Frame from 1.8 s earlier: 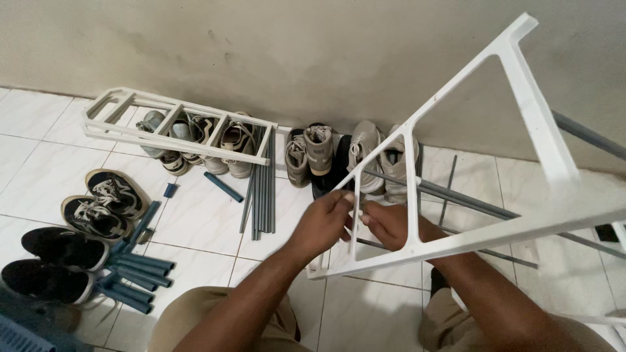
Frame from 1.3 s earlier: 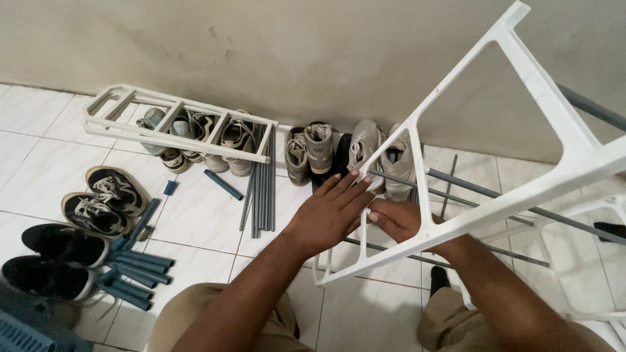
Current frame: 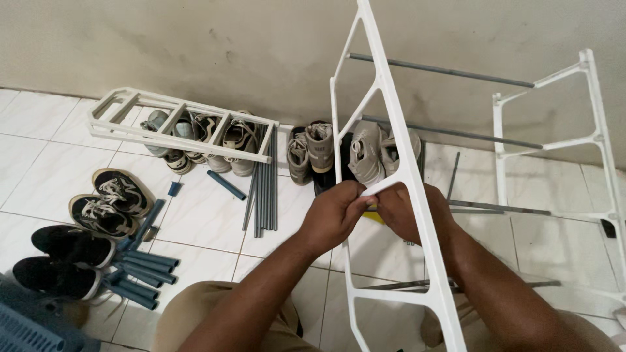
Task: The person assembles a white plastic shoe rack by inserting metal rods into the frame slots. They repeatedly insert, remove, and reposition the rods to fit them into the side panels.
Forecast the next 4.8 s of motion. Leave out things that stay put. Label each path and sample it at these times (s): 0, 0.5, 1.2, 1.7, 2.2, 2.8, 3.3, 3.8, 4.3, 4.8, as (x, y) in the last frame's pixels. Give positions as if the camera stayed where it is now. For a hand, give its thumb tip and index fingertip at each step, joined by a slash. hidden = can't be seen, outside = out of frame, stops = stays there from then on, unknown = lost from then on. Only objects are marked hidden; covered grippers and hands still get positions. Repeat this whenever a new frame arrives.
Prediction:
white plastic shoe rack with metal rods: (460, 186) (440, 195) (447, 199) (439, 196) (439, 197) (438, 197) (419, 192) (390, 187) (399, 176) (424, 160)
gray metal rod: hidden hidden hidden hidden hidden hidden (381, 214) (392, 229) (404, 220) (433, 208)
left hand: (371, 199)/(364, 199) (367, 203)/(366, 204) (383, 225)/(371, 222) (388, 223)/(370, 217) (385, 215)/(367, 220) (384, 211)/(358, 219) (363, 197)/(357, 210) (325, 177)/(322, 196) (320, 180)/(315, 197) (300, 179)/(314, 201)
right hand: (374, 204)/(383, 196) (380, 202)/(369, 204) (382, 217)/(373, 221) (377, 220)/(373, 222) (370, 216)/(364, 218) (372, 214)/(358, 212) (362, 224)/(373, 214) (420, 180)/(425, 168) (466, 178)/(457, 184) (516, 148)/(510, 149)

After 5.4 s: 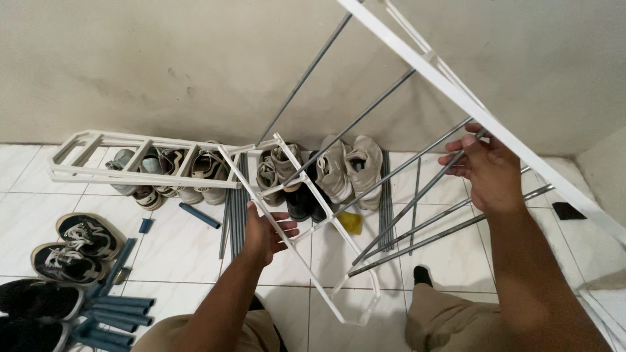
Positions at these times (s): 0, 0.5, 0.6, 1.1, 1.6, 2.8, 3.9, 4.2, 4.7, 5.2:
white plastic shoe rack with metal rods: (391, 171) (368, 177) (365, 183) (369, 208) (346, 222) (374, 185) (400, 191) (403, 193) (394, 199) (401, 201)
gray metal rod: (416, 200) (385, 198) (381, 200) (365, 223) (373, 237) (364, 207) (394, 215) (400, 214) (398, 214) (406, 228)
left hand: (252, 204)/(287, 217) (285, 236)/(282, 253) (287, 241)/(280, 259) (343, 288)/(332, 269) (341, 248)/(331, 204) (277, 190)/(269, 162) (292, 192)/(296, 195) (304, 196)/(301, 196) (287, 192)/(300, 206) (299, 204)/(309, 218)
right hand: (467, 138)/(465, 131) (416, 150)/(414, 139) (407, 154)/(404, 144) (359, 194)/(354, 188) (351, 208)/(344, 196) (351, 204)/(351, 194) (350, 205)/(362, 208) (352, 204)/(366, 206) (345, 213)/(357, 210) (342, 215)/(348, 228)

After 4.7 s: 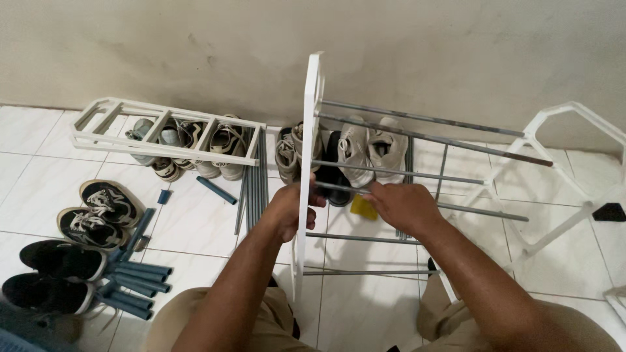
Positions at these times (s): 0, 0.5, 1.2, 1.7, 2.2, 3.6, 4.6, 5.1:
white plastic shoe rack with metal rods: (421, 186) (428, 188) (427, 189) (432, 189) (428, 189) (441, 195) (437, 194) (433, 195)
gray metal rod: (423, 201) (431, 217) (445, 208) (436, 223) (447, 208) (438, 228) (435, 224) (436, 218)
left hand: (308, 172)/(320, 187) (320, 184)/(328, 199) (320, 180)/(323, 201) (323, 184)/(325, 204) (321, 180)/(323, 203) (326, 191)/(338, 205) (327, 192)/(333, 209) (325, 192)/(328, 207)
right hand: (367, 197)/(379, 195) (363, 199)/(368, 213) (354, 206)/(373, 204) (359, 203)/(364, 214) (356, 207)/(372, 203) (356, 206)/(359, 210) (359, 207)/(360, 211) (357, 208)/(360, 202)

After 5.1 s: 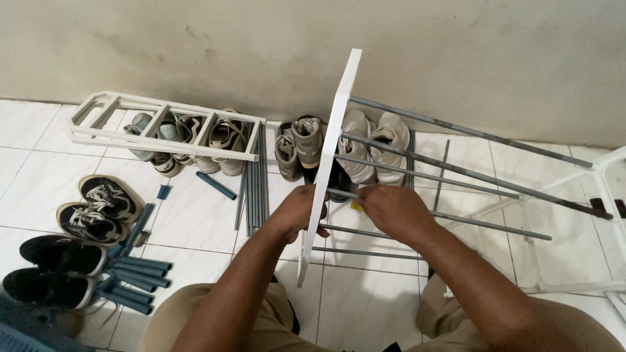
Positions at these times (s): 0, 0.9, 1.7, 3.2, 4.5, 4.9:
white plastic shoe rack with metal rods: (435, 191) (448, 192) (448, 192) (378, 167) (333, 163) (334, 157)
gray metal rod: (438, 214) (463, 221) (456, 219) (424, 204) (595, 88) (455, 177)
left hand: (325, 188)/(328, 203) (335, 187)/(347, 209) (334, 189)/(346, 210) (273, 167)/(279, 174) (229, 150)/(245, 166) (231, 146)/(247, 163)
right hand: (358, 204)/(361, 198) (354, 206)/(347, 193) (351, 206)/(350, 194) (391, 195)/(388, 191) outside (467, 201)/(466, 196)

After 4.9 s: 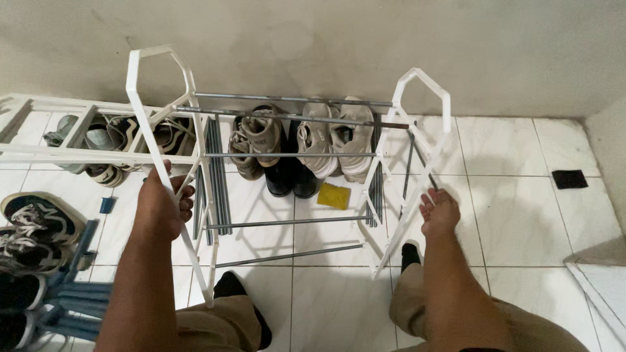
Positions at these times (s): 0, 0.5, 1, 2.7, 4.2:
white plastic shoe rack with metal rods: (293, 161) (296, 158) (305, 158) (351, 181) (363, 227)
gray metal rod: (427, 168) (397, 178) (390, 172) hidden hidden
left hand: (164, 163)/(189, 179) (173, 164)/(196, 179) (177, 162)/(202, 174) (225, 166)/(243, 179) (251, 205)/(256, 235)
right hand: (441, 194)/(439, 188) (397, 204)/(403, 198) (389, 212)/(402, 203) (600, 60)/(580, 64) (254, 227)/(272, 233)

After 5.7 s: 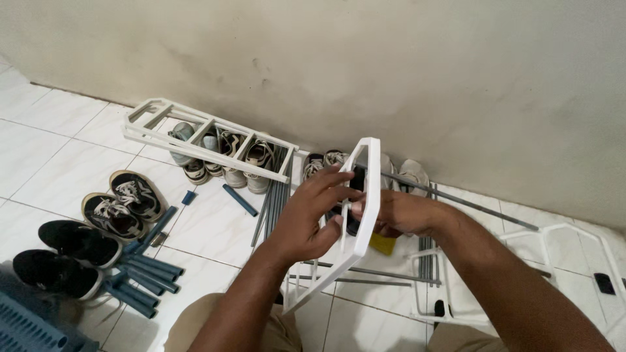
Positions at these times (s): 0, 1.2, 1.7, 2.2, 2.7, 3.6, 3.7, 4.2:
white plastic shoe rack with metal rods: (440, 244) (418, 242) (427, 220) (434, 246) (438, 255) (472, 196) (463, 193) (442, 213)
left hand: (337, 218)/(352, 196) (299, 180)/(304, 189) (315, 165)/(326, 173) (327, 176)/(339, 183) (338, 198)/(345, 201) (333, 174)/(356, 198) (349, 189)/(364, 211) (366, 233)/(364, 243)
right hand: (352, 206)/(362, 222) (314, 220)/(320, 211) (316, 238)/(329, 230) (340, 186)/(345, 189) (345, 199)/(357, 221) (370, 201)/(387, 197) (367, 214)/(383, 213) (377, 246)/(375, 242)

